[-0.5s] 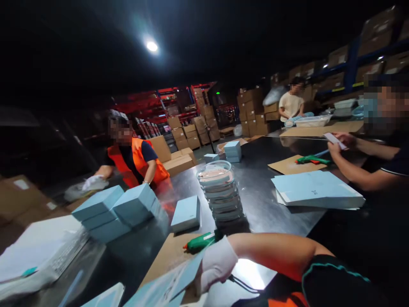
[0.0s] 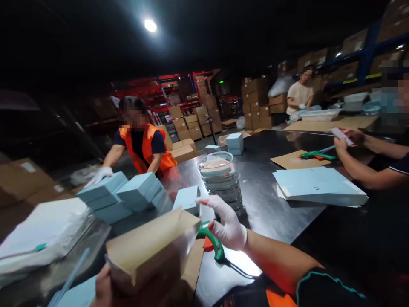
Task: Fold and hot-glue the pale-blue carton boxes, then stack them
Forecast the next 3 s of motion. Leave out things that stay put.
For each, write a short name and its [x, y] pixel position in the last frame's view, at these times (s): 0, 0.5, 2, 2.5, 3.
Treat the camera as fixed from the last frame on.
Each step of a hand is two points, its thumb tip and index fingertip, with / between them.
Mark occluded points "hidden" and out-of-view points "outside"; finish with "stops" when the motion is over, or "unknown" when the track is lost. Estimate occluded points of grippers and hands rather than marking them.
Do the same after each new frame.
green hot-glue gun: [210, 235] hidden [156, 242] [183, 268] outside
pale-blue carton box: [155, 256] [142, 261] [127, 257] [124, 280] [146, 281]
right hand: [189, 239]/[184, 209] [156, 236]/[158, 228] [166, 252]/[171, 259] [184, 233]/[196, 242] [166, 251]/[163, 234]

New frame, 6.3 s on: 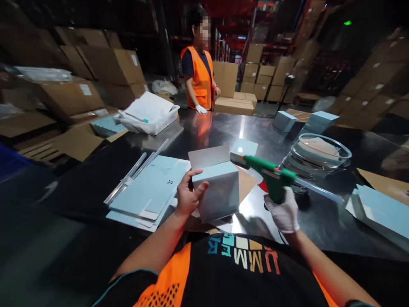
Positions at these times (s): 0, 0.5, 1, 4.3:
green hot-glue gun: [272, 176] [246, 183] [257, 193] [264, 193]
pale-blue carton box: [216, 188] [227, 182] [227, 191] [272, 125]
left hand: [208, 180]/[202, 173] [227, 188]/[219, 177] [219, 182]/[211, 174] [213, 198]/[220, 200]
right hand: [263, 192]/[268, 184] [245, 195]/[247, 196] [260, 179]/[262, 192] [274, 177]/[270, 171]

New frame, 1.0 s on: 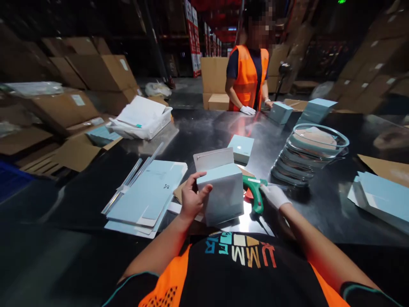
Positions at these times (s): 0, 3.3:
pale-blue carton box: [220, 191] [259, 118]
left hand: [212, 183]/[205, 174] [204, 201]/[213, 202]
right hand: [256, 175]/[259, 188] [266, 173]/[259, 169]

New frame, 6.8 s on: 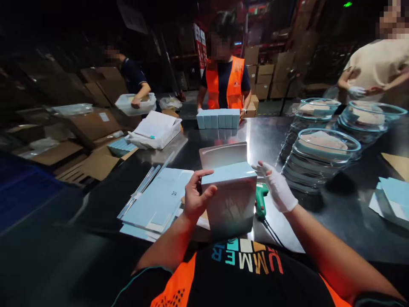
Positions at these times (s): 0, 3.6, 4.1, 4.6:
clear oval pouch with pale-blue trim: [327, 146] hidden hidden [227, 180]
left hand: [217, 186]/[212, 174] [216, 203]/[208, 186] unknown

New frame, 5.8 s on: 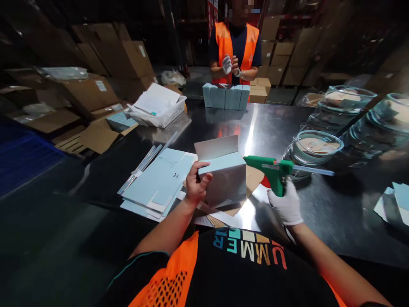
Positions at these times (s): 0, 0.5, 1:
green hot-glue gun: [272, 171] [269, 175] [267, 180]
pale-blue carton box: [222, 177] [232, 179] [229, 180]
left hand: [211, 173]/[208, 165] [233, 182]/[225, 172] [222, 177]/[216, 168]

